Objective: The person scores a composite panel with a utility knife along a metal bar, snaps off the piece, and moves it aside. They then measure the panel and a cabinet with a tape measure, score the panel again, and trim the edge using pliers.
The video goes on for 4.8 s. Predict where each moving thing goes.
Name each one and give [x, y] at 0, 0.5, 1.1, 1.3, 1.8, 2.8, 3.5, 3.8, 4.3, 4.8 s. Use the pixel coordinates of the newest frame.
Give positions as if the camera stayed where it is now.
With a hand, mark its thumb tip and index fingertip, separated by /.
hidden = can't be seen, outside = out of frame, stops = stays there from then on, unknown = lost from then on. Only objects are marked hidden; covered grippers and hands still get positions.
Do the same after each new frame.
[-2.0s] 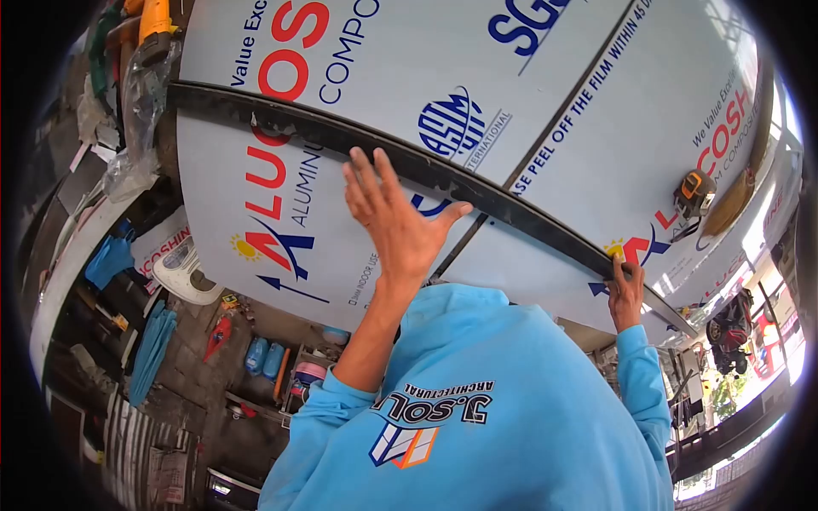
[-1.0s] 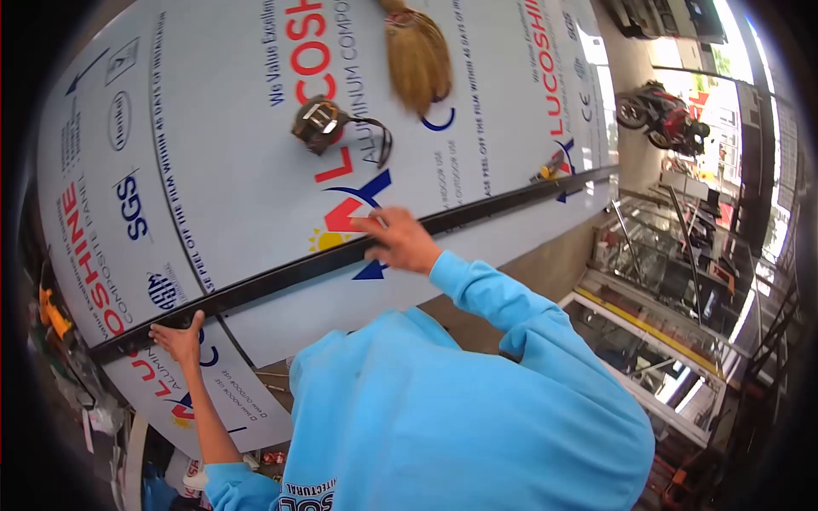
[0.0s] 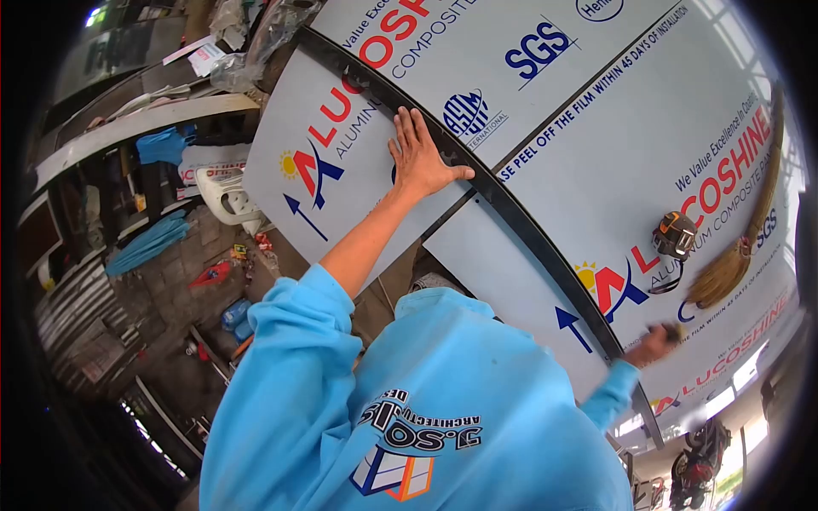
long black metal bar: [530, 237] [502, 206] [481, 175] [483, 183] [499, 200] [488, 205] [484, 204] [489, 211] [493, 216] [507, 240]
yellow and black utility knife: [672, 333] [516, 163] [519, 164] [513, 161] [509, 156] [285, 20] [266, 33] [256, 36] [272, 50] [310, 92]
right hand: [661, 324]/[670, 319] [532, 188]/[539, 161] [531, 189]/[537, 158] [530, 190]/[532, 158] [528, 189]/[532, 158] [324, 29]/[331, 23] [314, 33]/[319, 26] [299, 33]/[308, 31] [309, 40]/[316, 36] [369, 80]/[371, 65]

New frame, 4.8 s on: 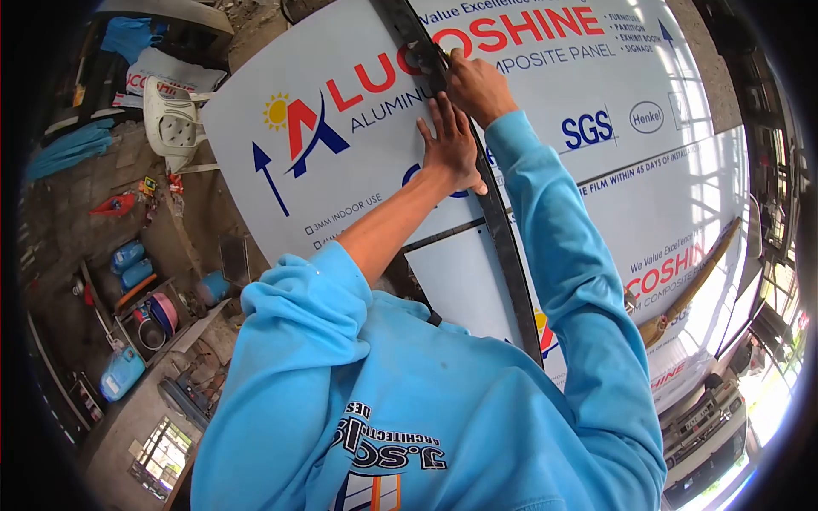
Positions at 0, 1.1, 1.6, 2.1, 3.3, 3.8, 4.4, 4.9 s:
long black metal bar: [515, 281] [518, 293] [450, 116] [427, 86] [514, 283] [520, 304] [522, 256] [531, 249]
yellow and black utility knife: [449, 61] [518, 238] outside outside [467, 100] [516, 237] [571, 243] [608, 274]
left hand: [480, 186]/[456, 103] [480, 186]/[453, 103] [483, 186]/[453, 103] [484, 185]/[467, 105] [480, 192]/[453, 105] [477, 186]/[453, 105] [490, 192]/[456, 101] [378, 179]/[326, 151]
right hand: [452, 74]/[457, 60] [525, 264]/[532, 235] [442, 6]/outside outside [473, 120]/[476, 106] [529, 267]/[530, 240] [572, 234]/[590, 220] [537, 322]/[563, 311]

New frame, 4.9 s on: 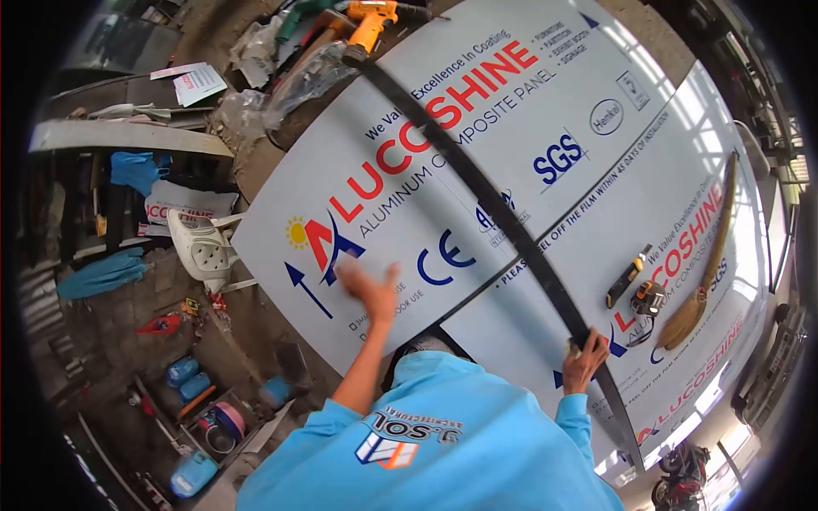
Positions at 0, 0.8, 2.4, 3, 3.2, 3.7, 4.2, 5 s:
long black metal bar: [550, 284] [630, 275] stops
small composite panel piece printed ALUC: [351, 243] [341, 285] [226, 317] [603, 347] [629, 331] [637, 361] stops
larger composite panel piece printed OSHINE: [518, 109] [505, 160] [480, 133] [480, 133] [480, 133] [487, 134] [439, 178] [360, 325]
left hand: [398, 270]/[347, 258] [284, 371]/[293, 365] [153, 413]/[165, 395] [579, 307]/[561, 288] [486, 225]/[473, 212] [327, 137]/[325, 133] [283, 184]/[293, 179] [191, 261]/[212, 257]
right hand: [575, 346]/[594, 328] [518, 272]/[498, 266] [356, 272]/[385, 256] [597, 432]/[591, 423] [604, 423]/[594, 423] [406, 283]/[400, 281] [344, 282]/[352, 275] [240, 451]/[250, 451]

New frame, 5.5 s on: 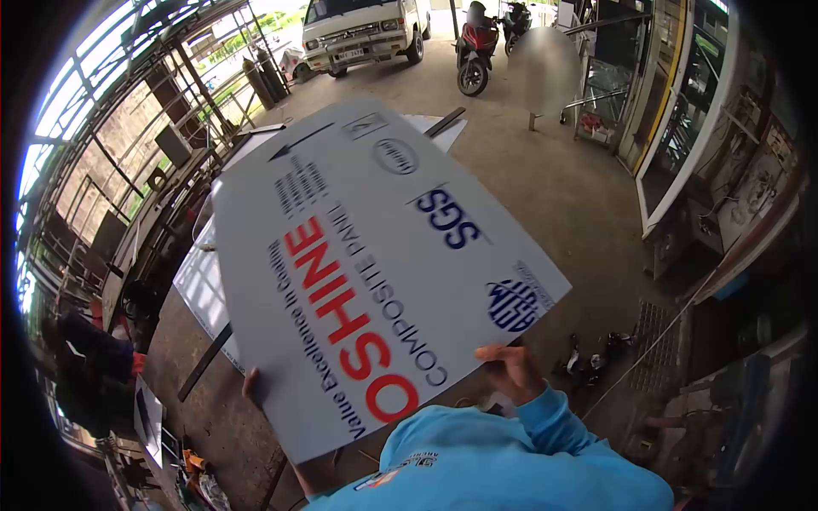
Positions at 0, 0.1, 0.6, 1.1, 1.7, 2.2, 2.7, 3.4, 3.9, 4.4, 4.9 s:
larger composite panel piece printed OSHINE: [377, 268] [440, 228] [573, 140] [536, 93] [447, 57] [370, 70] [320, 107] [286, 172] [283, 167] [282, 156] [285, 155]
left hand: [267, 359]/[276, 349] [323, 271]/[332, 264] [549, 112]/[552, 114] [532, 79]/[532, 82] [430, 51]/[430, 53] [351, 65]/[353, 69] [403, 103]/[406, 104] [345, 102]/[346, 105] [286, 138]/[286, 141] [284, 137]/[285, 136] [319, 131]/[325, 135]
right hand: [484, 356]/[476, 335] [541, 296]/[533, 279] [632, 175]/[627, 181] [575, 103]/[581, 105] [466, 46]/[464, 46] [384, 51]/[380, 52] [314, 94]/[313, 98] [276, 160]/[275, 163] [272, 169]/[267, 173] [272, 146]/[269, 152] [261, 125]/[261, 126]

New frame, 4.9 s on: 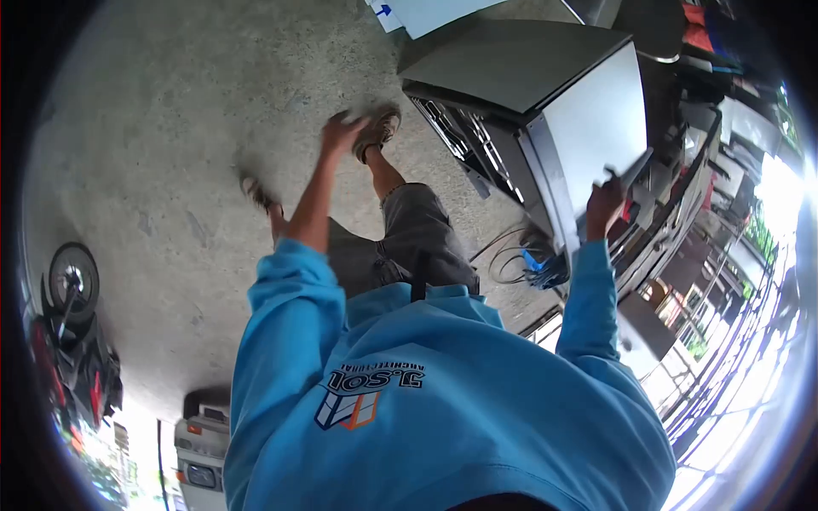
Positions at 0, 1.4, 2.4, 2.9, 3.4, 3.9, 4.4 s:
left hand: [365, 118]/[348, 111] [76, 184]/[76, 183] unknown
right hand: [596, 185]/[603, 168] [202, 87]/[211, 88] [103, 46]/[110, 43] outside unknown

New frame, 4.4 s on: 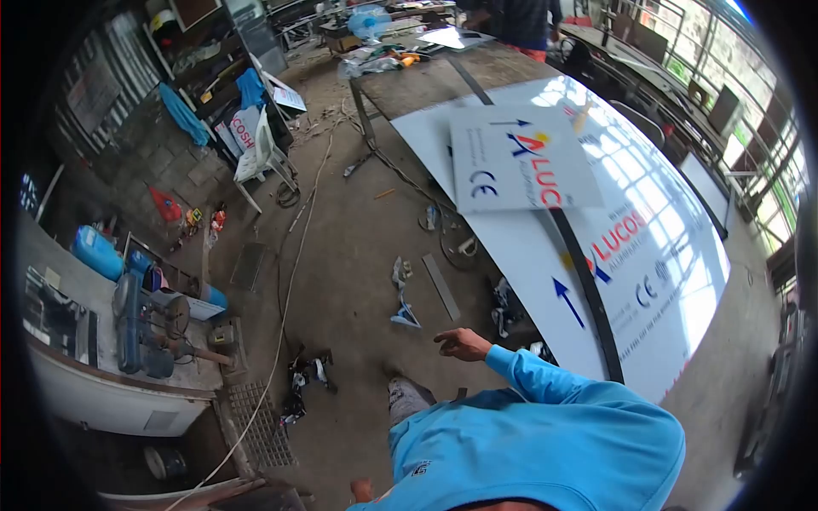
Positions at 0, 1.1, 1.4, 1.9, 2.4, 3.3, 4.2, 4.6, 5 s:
small composite panel piece printed ALUC: [518, 160] [518, 160] [526, 176] [480, 142] [383, 115] [421, 105] [425, 123] [430, 105] [430, 105]
black and orange tape measure: hidden hidden hidden hidden [500, 108] [500, 108] [519, 122] [529, 74] [413, 200]
left hand: [370, 472]/[365, 475] [358, 141]/[359, 142] [429, 106]/[431, 108] [423, 101]/[426, 106] [327, 106]/[329, 109] [358, 97]/[358, 96] [361, 96]/[358, 94] [404, 86]/[403, 82] [439, 200]/[445, 217]
right hand: [444, 353]/[438, 340] [444, 150]/[454, 155] [509, 211]/[513, 230] [483, 187]/[477, 204] [400, 129]/[396, 138] [415, 137]/[425, 136] [514, 123]/[531, 129] [523, 75]/[538, 77] [419, 210]/[433, 229]

